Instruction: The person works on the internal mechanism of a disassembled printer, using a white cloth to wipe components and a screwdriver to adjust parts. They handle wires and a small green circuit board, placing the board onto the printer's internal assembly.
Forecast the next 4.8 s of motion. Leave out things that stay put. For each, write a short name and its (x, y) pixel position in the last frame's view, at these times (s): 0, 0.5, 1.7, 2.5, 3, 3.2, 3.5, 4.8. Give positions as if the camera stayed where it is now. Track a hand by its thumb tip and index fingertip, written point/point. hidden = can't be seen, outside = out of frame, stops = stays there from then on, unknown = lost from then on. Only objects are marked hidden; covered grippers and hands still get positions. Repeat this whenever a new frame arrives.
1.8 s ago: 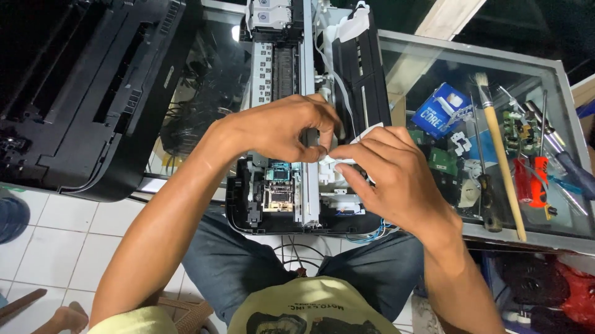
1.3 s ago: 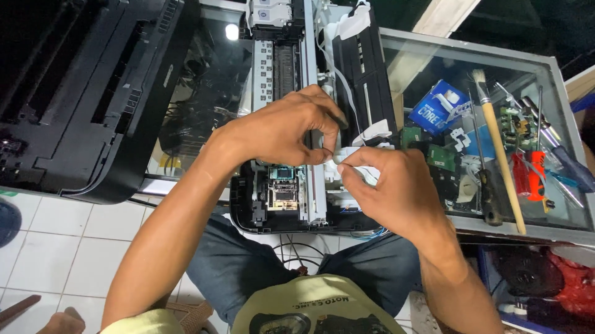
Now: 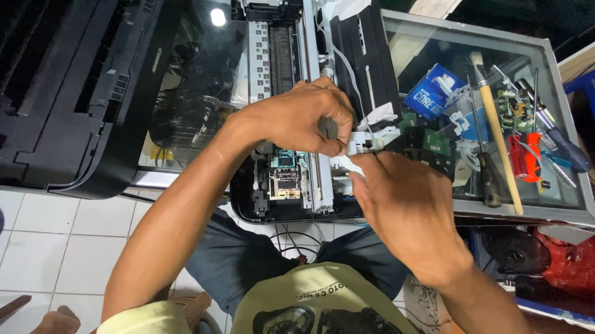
white flat ribbon cable: (350, 164) (344, 165) (348, 174) (359, 179) (354, 177) (363, 188) stops
left hand: (335, 154)/(337, 150) (336, 158)/(334, 151) (325, 161)/(339, 158) (327, 163)/(342, 154) (322, 148)/(338, 140) (323, 152)/(345, 134) (332, 153)/(338, 140) (324, 151)/(333, 132)
right hand: (359, 175)/(359, 163) (366, 172)/(366, 179) (357, 180)/(356, 175) (354, 183)/(349, 169) (360, 189)/(359, 182) (355, 200)/(360, 186) (358, 206)/(368, 179) (357, 140)/(339, 143)

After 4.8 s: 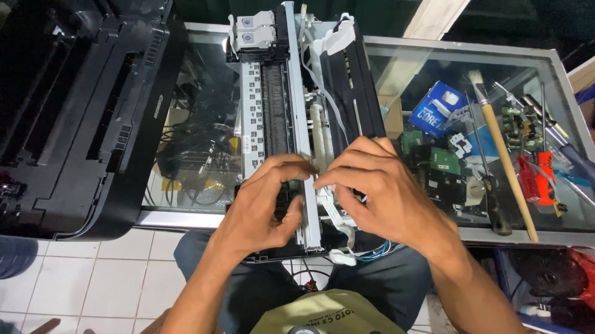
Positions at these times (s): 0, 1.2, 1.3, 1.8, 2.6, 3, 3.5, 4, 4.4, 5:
white flat ribbon cable: (342, 227) (338, 224) (338, 224) (340, 224) (343, 224) (336, 223) (349, 236) (343, 238) (335, 243) (340, 226)
left hand: (299, 194)/(305, 176) (289, 196)/(302, 183) (288, 196)/(302, 183) (290, 196)/(303, 184) (301, 200)/(311, 189) (297, 206)/(316, 188) (300, 211)/(311, 190) (301, 210)/(316, 196) (301, 207)/(314, 196) (304, 221)/(324, 207)
right hand: (332, 181)/(314, 185) (333, 182)/(316, 186) (333, 184)/(315, 187) (342, 184)/(316, 185) (338, 179)/(324, 174) (343, 253)/(329, 237) (367, 244)/(346, 234) (355, 274)/(338, 260) (315, 296)/(330, 280) (345, 227)/(346, 234)

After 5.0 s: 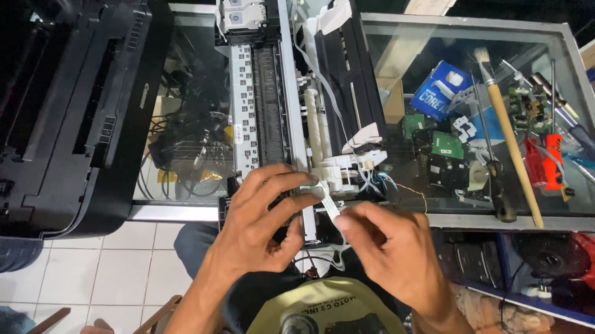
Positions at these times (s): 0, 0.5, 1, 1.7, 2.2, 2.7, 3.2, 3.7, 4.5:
white flat ribbon cable: (335, 218) (322, 235) (332, 212) (349, 189) (347, 191) (352, 215) (357, 209) (358, 200) (357, 213)
left hand: (295, 215)/(317, 200) (300, 216)/(316, 197) (286, 204)/(307, 177) (315, 174)/(317, 166) (313, 171)/(318, 174) (308, 176)/(320, 176) (311, 178)/(320, 177) (316, 175)/(323, 175) (318, 173)/(325, 178)
right hand: (340, 219)/(342, 225) (322, 220)/(325, 242) (338, 215)/(339, 236) (350, 194)/(356, 188) (339, 200)/(341, 180) (334, 198)/(327, 183) (336, 202)/(338, 188) (344, 200)/(348, 186) (342, 208)/(336, 190)

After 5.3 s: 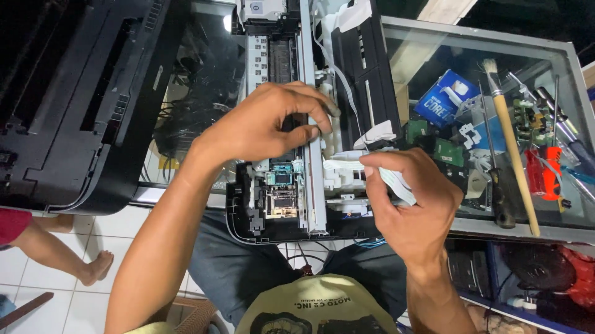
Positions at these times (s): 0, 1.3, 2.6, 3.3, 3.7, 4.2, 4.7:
white flat ribbon cable: (392, 180) (384, 208) (341, 181) (365, 119) (371, 153) (371, 149) (362, 153)
left hand: (314, 136)/(328, 135) (310, 144)/(328, 151) (334, 153)/(336, 152) (329, 147)/(328, 147) (315, 147)/(327, 150) (317, 153)/(330, 147) (315, 153)/(333, 146)
right hand: (373, 162)/(367, 160) (360, 190)/(368, 185) (351, 170)/(349, 159) (336, 159)/(340, 156) (335, 162)/(336, 155) (337, 153)/(337, 162) (340, 164)/(346, 165)

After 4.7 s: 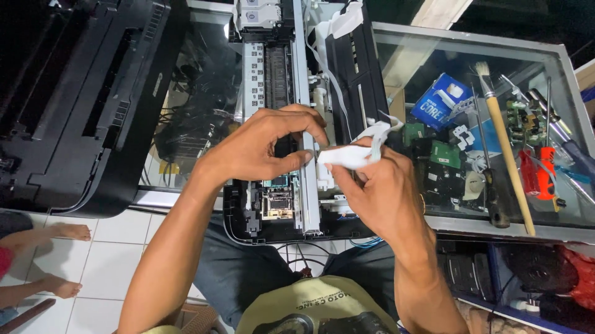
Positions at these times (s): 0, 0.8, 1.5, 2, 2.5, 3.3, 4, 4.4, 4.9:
white flat ribbon cable: (353, 155) (346, 201) (339, 218) (341, 209) (361, 154) (367, 163) (368, 143) (335, 157) (331, 168)
left hand: (308, 155)/(325, 148) (301, 172)/(317, 168) (298, 173)/(317, 168) (289, 168)/(321, 161) (306, 172)/(322, 162) (329, 170)/(327, 163) (333, 157)/(328, 159) (325, 163)/(321, 163) (316, 162)/(318, 166)
right hand: (333, 166)/(339, 167) (329, 190)/(324, 165) (344, 179)/(324, 181) (339, 195)/(327, 187) (344, 167)/(369, 148) (403, 168)/(405, 136) (363, 176)/(364, 152) (330, 160)/(334, 148) (332, 168)/(335, 162)

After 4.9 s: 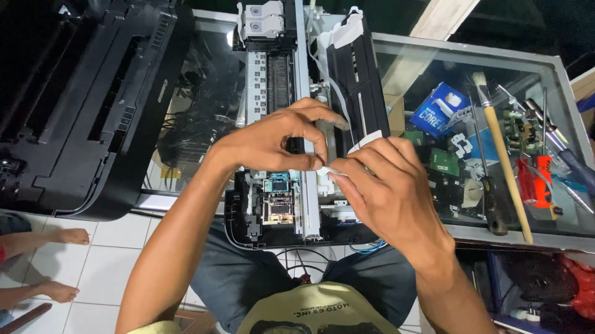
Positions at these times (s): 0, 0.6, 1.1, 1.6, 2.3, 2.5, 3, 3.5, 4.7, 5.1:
white flat ribbon cable: (331, 171) (364, 189) (356, 201) (341, 200) (333, 196) (334, 195) (335, 215) (327, 225) (350, 196) (354, 198)
left hand: (316, 165)/(318, 169) (323, 172)/(324, 174) (320, 171)/(321, 178) (323, 177)/(320, 179) (323, 177)/(324, 180) (316, 178)/(324, 181) (316, 179)/(324, 181) (321, 179)/(329, 176) (324, 170)/(327, 175) (332, 175)/(326, 177)
right hand: (332, 171)/(334, 166) (344, 178)/(346, 177) (343, 191)/(344, 192) (346, 199)/(349, 203) (345, 204)/(356, 216) (349, 199)/(362, 219) (334, 201)/(369, 226) (322, 206)/(358, 233) (351, 200)/(332, 191) (351, 201)/(330, 192)

